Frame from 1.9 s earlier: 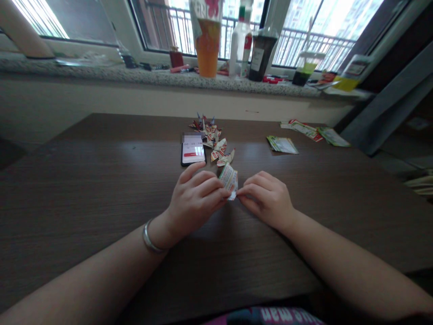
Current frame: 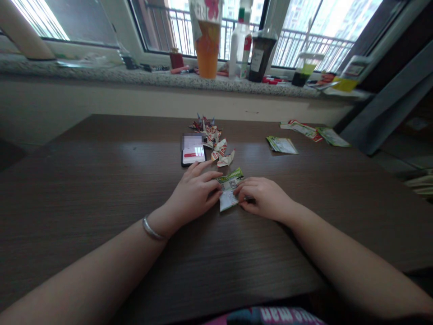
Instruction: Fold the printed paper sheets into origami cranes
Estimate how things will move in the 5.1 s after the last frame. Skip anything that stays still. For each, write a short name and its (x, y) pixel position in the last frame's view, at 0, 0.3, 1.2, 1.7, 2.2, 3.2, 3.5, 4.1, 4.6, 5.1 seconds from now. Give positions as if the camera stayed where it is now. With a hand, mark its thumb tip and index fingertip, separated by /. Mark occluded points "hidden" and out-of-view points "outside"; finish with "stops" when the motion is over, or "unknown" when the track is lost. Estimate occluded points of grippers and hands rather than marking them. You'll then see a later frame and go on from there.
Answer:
left hand: (221, 192)/(222, 192) (222, 197)/(226, 199) (224, 210)/(237, 209) (225, 211)/(241, 208) (226, 206)/(236, 206) (224, 205)/(231, 203) (223, 204)/(228, 200) (230, 206)/(235, 175) (231, 210)/(238, 174) (231, 197)/(233, 183)
right hand: (243, 202)/(242, 205) (243, 200)/(242, 201) (241, 192)/(240, 194) (241, 188)/(238, 185) (243, 185)/(239, 186) (241, 183)/(245, 187) (242, 183)/(248, 185) (241, 184)/(246, 184) (240, 187)/(242, 185) (238, 189)/(239, 188)

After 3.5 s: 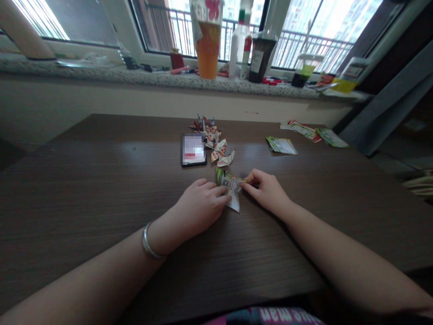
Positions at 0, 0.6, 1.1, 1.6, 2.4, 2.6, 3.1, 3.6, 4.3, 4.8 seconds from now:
green and white printed paper: (231, 189) (232, 195) (234, 198) (230, 189) (230, 190) (230, 191) (231, 191) (231, 191) (235, 189) (234, 191)
left hand: (223, 205)/(228, 202) (230, 208)/(235, 176) (231, 212)/(238, 176) (231, 199)/(233, 184) (234, 196)/(228, 194) (233, 196)/(228, 196) (233, 193)/(232, 193) (233, 193)/(235, 193) (232, 190)/(232, 190) (231, 193)/(232, 195)
right hand: (241, 185)/(248, 187) (241, 185)/(246, 186) (240, 189)/(242, 187) (238, 191)/(239, 190) (239, 193)/(239, 195) stops

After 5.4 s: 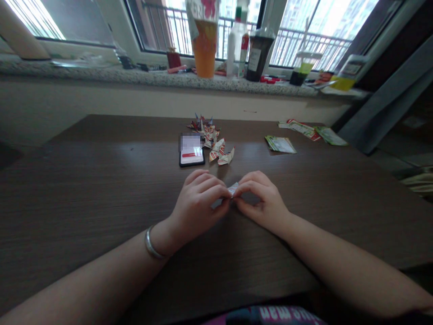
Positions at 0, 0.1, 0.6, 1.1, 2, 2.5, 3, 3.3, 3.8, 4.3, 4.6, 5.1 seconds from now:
green and white printed paper: (232, 190) (232, 191) (231, 190) (230, 188) (227, 183) (230, 184) (232, 185) (233, 181) (230, 195) stops
left hand: (229, 196)/(229, 199) (229, 197)/(230, 200) (228, 196)/(227, 201) (226, 195)/(226, 200) (221, 192)/(226, 195) (224, 195)/(230, 198) (217, 193)/(226, 198) (216, 193)/(230, 185) (222, 196)/(227, 193) (225, 204)/(229, 200) (226, 203)/(229, 198) (223, 202)/(234, 185)
right hand: (238, 197)/(235, 198) (238, 197)/(236, 197) (240, 196)/(238, 198) (240, 194)/(238, 196) (243, 185)/(238, 174) (240, 190)/(233, 175) (242, 186)/(239, 181) (242, 189)/(242, 189) (238, 205)/(237, 205) (236, 202)/(235, 202) (237, 196)/(237, 196) (237, 192)/(241, 191)

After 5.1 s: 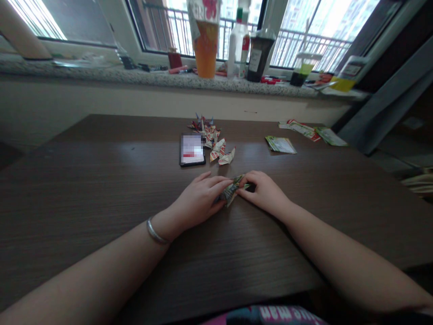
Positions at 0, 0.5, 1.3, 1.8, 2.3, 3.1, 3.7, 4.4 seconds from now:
left hand: (223, 200)/(234, 183) (225, 196)/(224, 179) (227, 202)/(225, 177) (229, 208)/(231, 175) (230, 215)/(234, 176) (228, 207)/(228, 189) (228, 209)/(237, 202) (227, 209)/(239, 203)
right hand: (237, 190)/(241, 190) (236, 188)/(237, 178) (236, 189)/(239, 184) (235, 191)/(238, 183) (234, 193)/(236, 182) (237, 187)/(242, 183) (238, 186)/(239, 173) (238, 185)/(235, 174)

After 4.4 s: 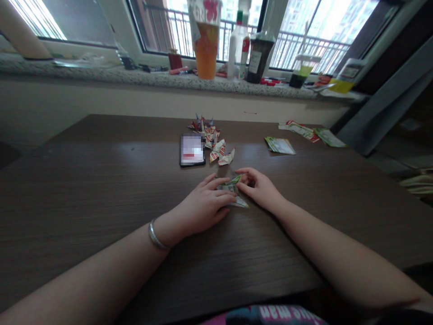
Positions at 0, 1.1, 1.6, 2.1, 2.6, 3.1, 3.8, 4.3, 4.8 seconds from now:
green and white printed paper: (234, 190) (232, 194) (231, 190) (226, 182) (226, 184) (224, 185) (225, 187) (231, 186) (233, 186)
left hand: (227, 209)/(239, 203) (230, 209)/(234, 178) (230, 205)/(232, 175) (229, 195)/(229, 174) (228, 195)/(229, 176) (226, 192)/(229, 182) (228, 192)/(230, 185) (231, 190)/(232, 185) (233, 192)/(233, 191)
right hand: (238, 185)/(235, 174) (238, 184)/(242, 178) (239, 181)/(246, 180) (241, 186)/(237, 181) (238, 186)/(238, 187) (236, 187)/(238, 184) (236, 189)/(235, 190) (239, 188)/(237, 184) (239, 190)/(238, 190)

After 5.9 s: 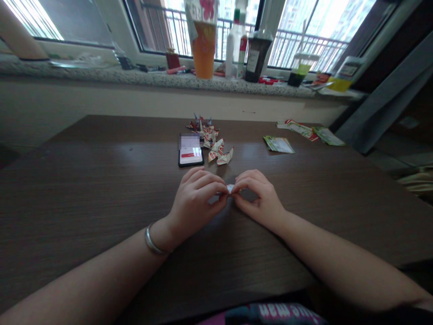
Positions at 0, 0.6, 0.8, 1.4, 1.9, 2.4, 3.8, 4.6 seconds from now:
green and white printed paper: (230, 189) (231, 190) (231, 189) (230, 186) (229, 185) (226, 179) (229, 173) (229, 177)
left hand: (225, 193)/(227, 195) (226, 193)/(227, 197) (226, 193)/(226, 198) (223, 192)/(224, 195) (223, 192)/(224, 194) (219, 185)/(215, 189) (219, 182)/(213, 168) (222, 186)/(222, 188)
right hand: (235, 195)/(233, 195) (238, 194)/(236, 195) (238, 195)/(235, 196) (241, 191)/(239, 191) (237, 193)/(235, 194) (238, 185)/(237, 188) (237, 179)/(240, 185) (239, 184)/(238, 187)

